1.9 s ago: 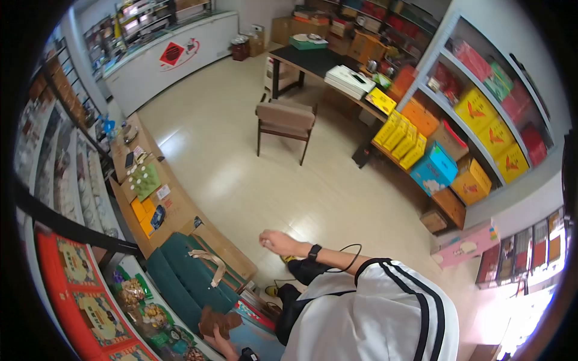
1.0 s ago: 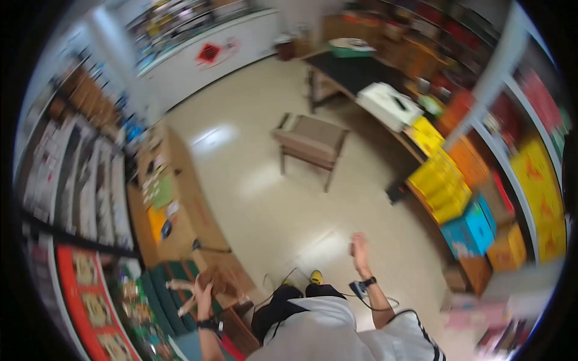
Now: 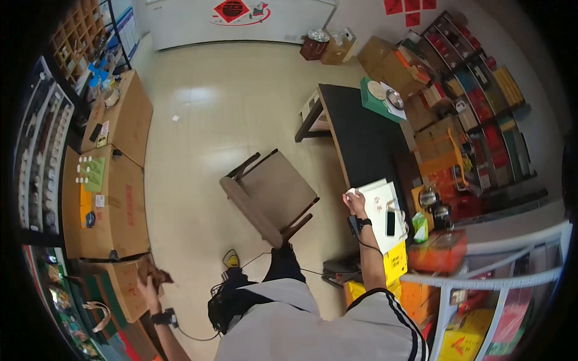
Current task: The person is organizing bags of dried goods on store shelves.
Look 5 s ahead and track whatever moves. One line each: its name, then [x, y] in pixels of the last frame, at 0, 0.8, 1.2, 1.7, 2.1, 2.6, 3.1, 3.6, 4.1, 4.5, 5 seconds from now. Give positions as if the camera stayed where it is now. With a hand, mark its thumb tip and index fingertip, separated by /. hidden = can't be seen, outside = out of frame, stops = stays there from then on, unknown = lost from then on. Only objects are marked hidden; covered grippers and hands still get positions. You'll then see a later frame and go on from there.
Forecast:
brown cleaning cloth: [152, 273] [238, 347] outside outside outside [112, 335] [111, 338] [114, 346] hidden hidden hidden
green-trimmed clear bag of assorted teas with teal packet: hidden hidden [93, 325] [93, 325] [93, 325] [93, 325] [89, 323] outside hidden hidden hidden
small crumpled white tissue: [351, 192] [373, 161] hidden hidden hidden hidden hidden hidden hidden hidden hidden
left hand: [148, 274]/[140, 266] [236, 350]/[225, 348] outside outside outside [95, 340]/[92, 344] [87, 326]/[88, 327] outside unknown
right hand: [348, 191]/[352, 188] [335, 178]/[332, 176] [253, 326]/[247, 322] outside outside [109, 335]/[108, 328] [107, 337]/[107, 329] [111, 345]/[107, 337] unknown

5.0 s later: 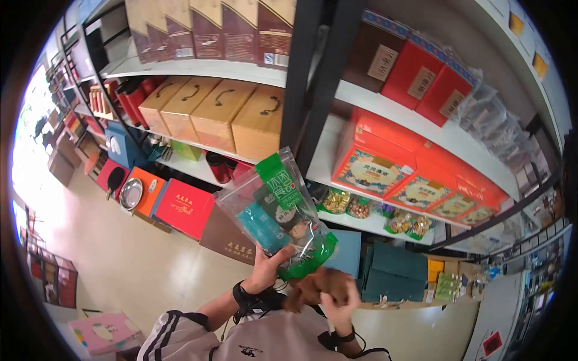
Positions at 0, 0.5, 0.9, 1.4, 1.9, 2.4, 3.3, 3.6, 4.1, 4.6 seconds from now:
brown cleaning cloth: [320, 288] [331, 250] [316, 255] [371, 253] [372, 244] [341, 231] [333, 222] [299, 231] [366, 225] [365, 213]
green-trimmed clear bag of assorted teas with teal packet: [276, 218] [303, 246] [300, 235] [355, 231] [336, 233] [326, 239] [285, 254] [277, 265] [228, 223] [232, 233]
left hand: [287, 247]/[279, 230] [309, 278]/[298, 245] [307, 282]/[302, 251] [329, 282]/[327, 242] [314, 265]/[309, 236] [315, 271]/[315, 245] [266, 284]/[267, 261] [262, 288]/[264, 269] [217, 239]/[219, 232] [204, 251]/[196, 244]
right hand: [321, 291]/[338, 280] [328, 250]/[333, 231] [306, 272]/[312, 250] [356, 247]/[372, 231] [373, 248]/[379, 234] [341, 240]/[344, 220] [338, 227]/[335, 213] [304, 250]/[297, 238] [369, 206]/[381, 198] [368, 203]/[372, 203]

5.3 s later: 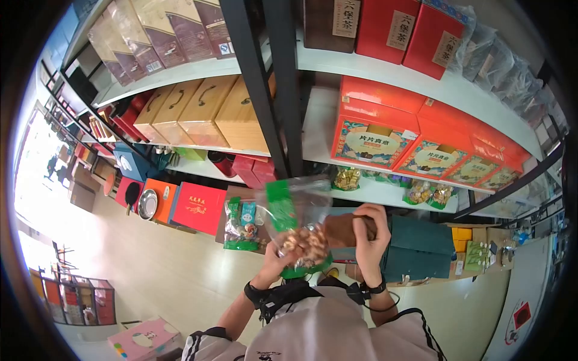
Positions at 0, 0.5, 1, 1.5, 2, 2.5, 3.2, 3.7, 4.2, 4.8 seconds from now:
brown cleaning cloth: [347, 229] [302, 256] [322, 259] [322, 239] [312, 240] [367, 247] [353, 249] [310, 234] [306, 242] [335, 245]
green-trimmed clear bag of copper-wrapped round pieces: [298, 227] [262, 225] [241, 243] [275, 266] [288, 262] [330, 239] [287, 222] [305, 205] [277, 244] [295, 250]
left hand: [302, 253]/[298, 230] [277, 235]/[298, 233] [284, 259]/[274, 238] [295, 272]/[296, 258] [294, 276]/[291, 260] [295, 278]/[277, 242] [293, 254]/[285, 222] [307, 262]/[304, 237] [303, 281]/[300, 257] [291, 273]/[280, 240]
right hand: [355, 218]/[357, 212] [300, 273]/[290, 265] [327, 261]/[325, 247] [319, 243]/[321, 222] [311, 238]/[313, 219] [350, 232]/[352, 227] [343, 267]/[352, 242] [305, 257]/[301, 247] [289, 273]/[269, 256] [336, 226]/[327, 228]

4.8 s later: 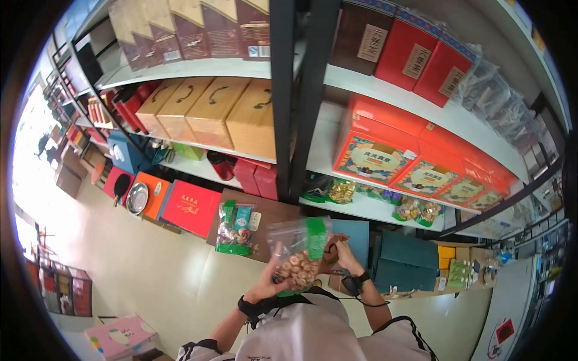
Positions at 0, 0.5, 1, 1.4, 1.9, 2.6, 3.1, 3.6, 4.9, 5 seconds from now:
brown cleaning cloth: [331, 253] [351, 219] [348, 204] [352, 235] [381, 245] [340, 260] [305, 251] [300, 258] [322, 278] [317, 269]
green-trimmed clear bag of copper-wrapped round pieces: [299, 254] [276, 224] [281, 225] stops
green-trimmed clear bag of gold-wrapped squares: [340, 190] [340, 190] [344, 186] [350, 208] [306, 222] [281, 230] [284, 226] [277, 228] [321, 243] [323, 241]
left hand: [290, 278]/[281, 243] [267, 235]/[264, 226] [253, 256]/[253, 247] [288, 250]/[283, 232] [298, 235]/[309, 230] [269, 240]/[286, 228] [297, 256]/[295, 237] [275, 252]/[295, 231] [298, 250]/[316, 253] [302, 250]/[318, 245]
right hand: [333, 234]/[324, 235] [353, 204]/[355, 202] [347, 187]/[352, 186] [353, 226]/[353, 225] [398, 236]/[391, 226] [333, 263]/[337, 235] [296, 267]/[285, 240] [287, 275]/[312, 231] [312, 282]/[313, 260] [311, 274]/[310, 251]

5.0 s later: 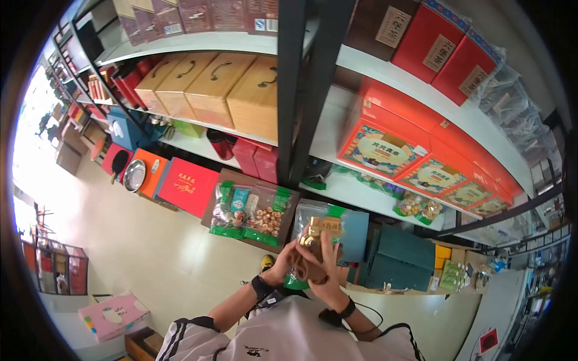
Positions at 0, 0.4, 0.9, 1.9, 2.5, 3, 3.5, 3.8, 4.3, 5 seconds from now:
brown cleaning cloth: [310, 262] [325, 229] [307, 268] [312, 264] [327, 276] [369, 261] [325, 190] [326, 190] [361, 220] [335, 279]
green-trimmed clear bag of gold-wrapped squares: [318, 233] [304, 255] [290, 225] [293, 223] [317, 226] [310, 228] stops
green-trimmed clear bag of black packets: [316, 172] [316, 172] [316, 172] [316, 172] [316, 172] [316, 172] [316, 172] [322, 179] [366, 195] [303, 242]
left hand: [296, 239]/[313, 235] [299, 267]/[305, 228] [290, 248]/[279, 212] [291, 251]/[286, 217] [316, 235]/[304, 208] [311, 231]/[297, 211] [250, 250]/[244, 236] [231, 268]/[229, 260] [258, 241]/[258, 234] [274, 236]/[297, 240]
right hand: [303, 266]/[303, 242] [314, 234]/[326, 204] [307, 270]/[309, 242] [309, 266]/[313, 245] [323, 284]/[324, 273] [375, 249]/[373, 247] [323, 169]/[325, 174] [327, 170]/[331, 171] [371, 207]/[372, 207] [337, 277]/[347, 250]

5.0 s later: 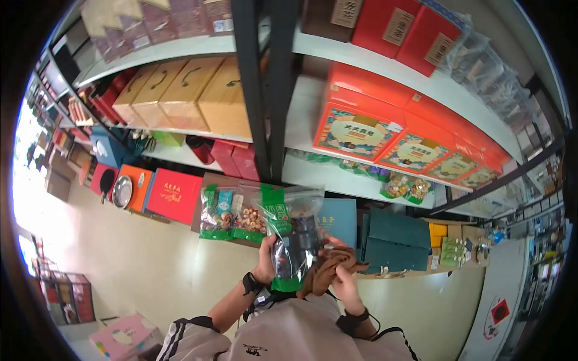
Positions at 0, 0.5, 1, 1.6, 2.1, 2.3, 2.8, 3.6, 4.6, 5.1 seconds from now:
brown cleaning cloth: [329, 269] [320, 267] [286, 236] [340, 263] [296, 256] [290, 271] [316, 210] [347, 249] [401, 191] [394, 186]
green-trimmed clear bag of black packets: [293, 236] [302, 284] [272, 263] [306, 234] [259, 228] [248, 223] [287, 246] [337, 219] [334, 212] [334, 212]
left hand: [264, 234]/[287, 235] [307, 302]/[294, 261] [259, 275]/[263, 255] [273, 256]/[271, 223] [257, 241]/[252, 228] [255, 236]/[242, 221] [294, 266]/[286, 236] [313, 227]/[312, 216] [263, 237]/[264, 232] [268, 266]/[266, 261]
right hand: [330, 267]/[337, 239] [314, 265]/[322, 235] [282, 244]/[285, 217] [325, 267]/[322, 244] [306, 243]/[293, 236] [296, 268]/[290, 260] [303, 227]/[301, 200] [345, 238]/[348, 231] [406, 178]/[417, 181] [401, 175]/[407, 178]

